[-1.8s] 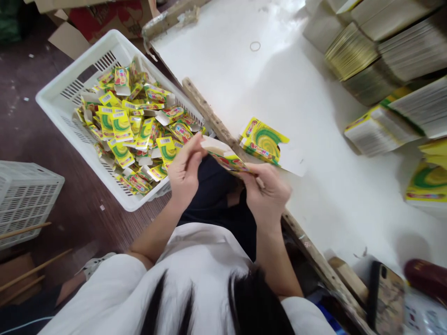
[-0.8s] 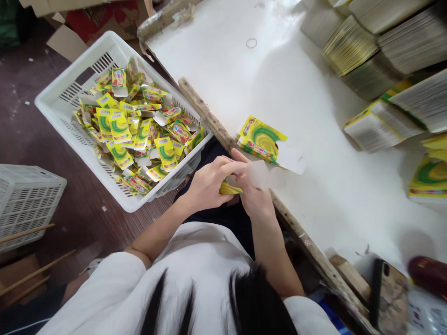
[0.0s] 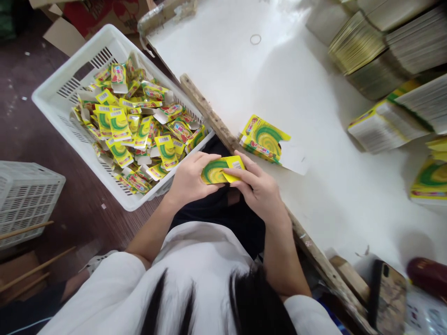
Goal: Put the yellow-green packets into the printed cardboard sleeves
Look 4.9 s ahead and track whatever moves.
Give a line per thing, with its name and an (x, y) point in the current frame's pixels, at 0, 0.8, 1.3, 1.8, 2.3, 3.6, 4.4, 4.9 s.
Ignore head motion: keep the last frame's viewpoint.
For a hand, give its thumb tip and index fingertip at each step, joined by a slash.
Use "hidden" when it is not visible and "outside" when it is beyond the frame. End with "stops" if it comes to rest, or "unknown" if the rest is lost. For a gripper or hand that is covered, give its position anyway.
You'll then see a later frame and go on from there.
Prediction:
yellow-green cardboard sleeve: (222, 170) (173, 151) (172, 155) stops
yellow-green cardboard sleeve: (265, 138) (265, 136) (261, 137) (210, 161) (214, 165) (224, 174) (229, 172) (230, 174)
left hand: (222, 181)/(220, 159) (191, 164)/(184, 149) (215, 169)/(214, 155) (197, 153)/(225, 143) (217, 178)/(232, 160) (221, 182)/(226, 164) (233, 181)/(229, 161) (235, 185)/(234, 159)
right hand: (231, 180)/(222, 169) (272, 158)/(276, 145) (269, 157)/(273, 142) (218, 183)/(228, 166) (213, 185)/(223, 169) (229, 181)/(214, 188) (246, 175)/(253, 143) (241, 176)/(233, 157)

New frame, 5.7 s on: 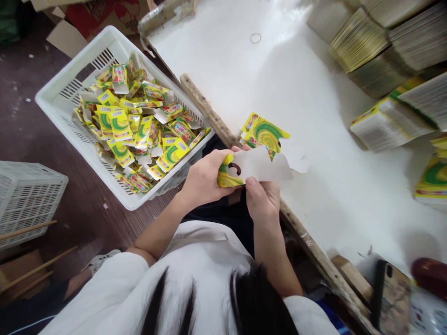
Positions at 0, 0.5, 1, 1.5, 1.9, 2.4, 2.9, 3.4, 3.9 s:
yellow-green cardboard sleeve: (230, 172) (229, 171) (226, 169) (226, 168) (232, 181) (233, 181) (221, 172) (225, 172) (226, 171)
left hand: (236, 182)/(234, 157) (235, 181)/(233, 158) (237, 180)/(226, 155) (238, 182)/(228, 153) (235, 187)/(239, 164) (239, 191)/(247, 162) (233, 182)/(220, 154) (222, 182)/(229, 162) (222, 181)/(231, 160)
right hand: (245, 176)/(240, 153) (247, 172)/(238, 152) (242, 188)/(236, 158) (240, 178)/(230, 158) (235, 172)/(231, 149) (252, 173)/(236, 146) (214, 190)/(209, 171) (217, 183)/(214, 173) (219, 181)/(214, 165)

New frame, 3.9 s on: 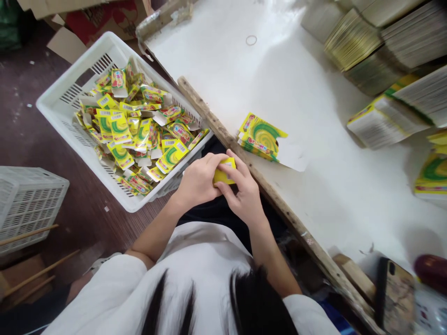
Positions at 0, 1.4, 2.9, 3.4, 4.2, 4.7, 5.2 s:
yellow-green cardboard sleeve: (224, 171) (168, 139) hidden hidden hidden hidden hidden
yellow-green cardboard sleeve: (263, 137) (263, 137) (267, 136) (273, 131) (266, 137) (262, 138) (258, 136)
white plastic basket of sleeves: (123, 122) (123, 122) (133, 129) (135, 122) (137, 135) (126, 130) (126, 130)
left hand: (222, 181)/(229, 161) (183, 155)/(164, 134) (191, 162)/(186, 159) (192, 160)/(185, 158) (190, 173)/(186, 173) (159, 147)/(153, 129) (136, 128)/(122, 103)
right hand: (218, 181)/(213, 166) (263, 157)/(285, 132) (266, 156)/(271, 143) (268, 156)/(271, 141) (267, 157)/(269, 145) (265, 156)/(271, 142) (266, 157)/(273, 142)

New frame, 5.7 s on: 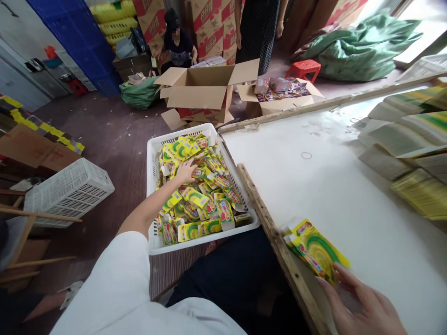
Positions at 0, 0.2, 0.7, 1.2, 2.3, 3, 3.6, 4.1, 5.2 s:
yellow-green cardboard sleeve: (318, 251) (322, 253) (334, 256) (349, 263) (230, 226) (254, 228) (260, 247) (259, 267) (254, 249)
left hand: (196, 178)/(196, 164) (195, 182)/(194, 176) (192, 164)/(188, 150) (184, 165)/(170, 162) (235, 214)/(248, 225) unknown
right hand: (326, 279)/(333, 263) (326, 280)/(338, 265) (336, 286)/(355, 271) (344, 287)/(367, 278) (243, 260)/(250, 254) (263, 253)/(262, 245) (285, 271)/(302, 256) (282, 258)/(269, 231) (273, 273)/(267, 251)

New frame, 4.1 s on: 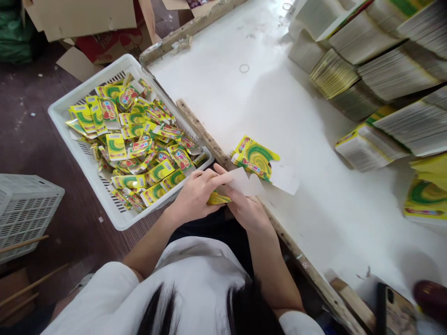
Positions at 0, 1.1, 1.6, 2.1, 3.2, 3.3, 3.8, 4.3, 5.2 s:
yellow-green cardboard sleeve: (219, 195) (214, 183) (216, 181) (213, 183) (152, 195) stops
yellow-green cardboard sleeve: (256, 157) (256, 157) (256, 157) (256, 157) (258, 156) (257, 155) (205, 172) (207, 170) (219, 194)
left hand: (222, 199)/(230, 177) (214, 197)/(208, 171) (215, 198)/(211, 172) (214, 194)/(213, 172) (199, 181)/(194, 165) (205, 185)/(202, 169) (204, 171)/(221, 159) (201, 172)/(200, 171) (222, 203)/(228, 181)
right hand: (224, 182)/(213, 163) (222, 196)/(213, 181) (222, 194)/(222, 171) (219, 194)/(226, 159) (262, 174)/(268, 160) (263, 175)/(268, 160) (218, 191)/(218, 172) (216, 184)/(211, 175) unknown

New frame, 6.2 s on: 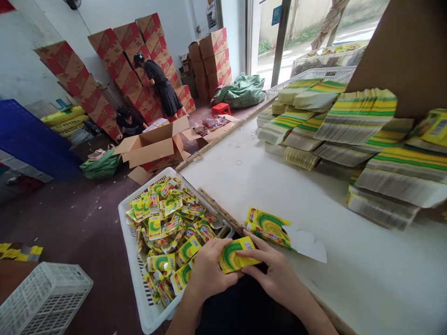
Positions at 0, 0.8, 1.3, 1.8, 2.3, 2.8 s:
yellow-green cardboard sleeve: (239, 255) (199, 245) hidden hidden hidden hidden
yellow-green cardboard sleeve: (269, 227) (273, 224) (215, 244) (240, 237) (237, 258) (232, 262)
left hand: (241, 274)/(236, 243) (232, 256)/(226, 237) (207, 233)/(220, 238) (207, 237)/(202, 224) (247, 272)/(234, 239) (245, 278)/(234, 242)
right hand: (244, 265)/(234, 254) (285, 242)/(284, 231) (225, 282)/(228, 259) (258, 248)/(249, 244) (254, 249)/(250, 226) (237, 271)/(226, 247)

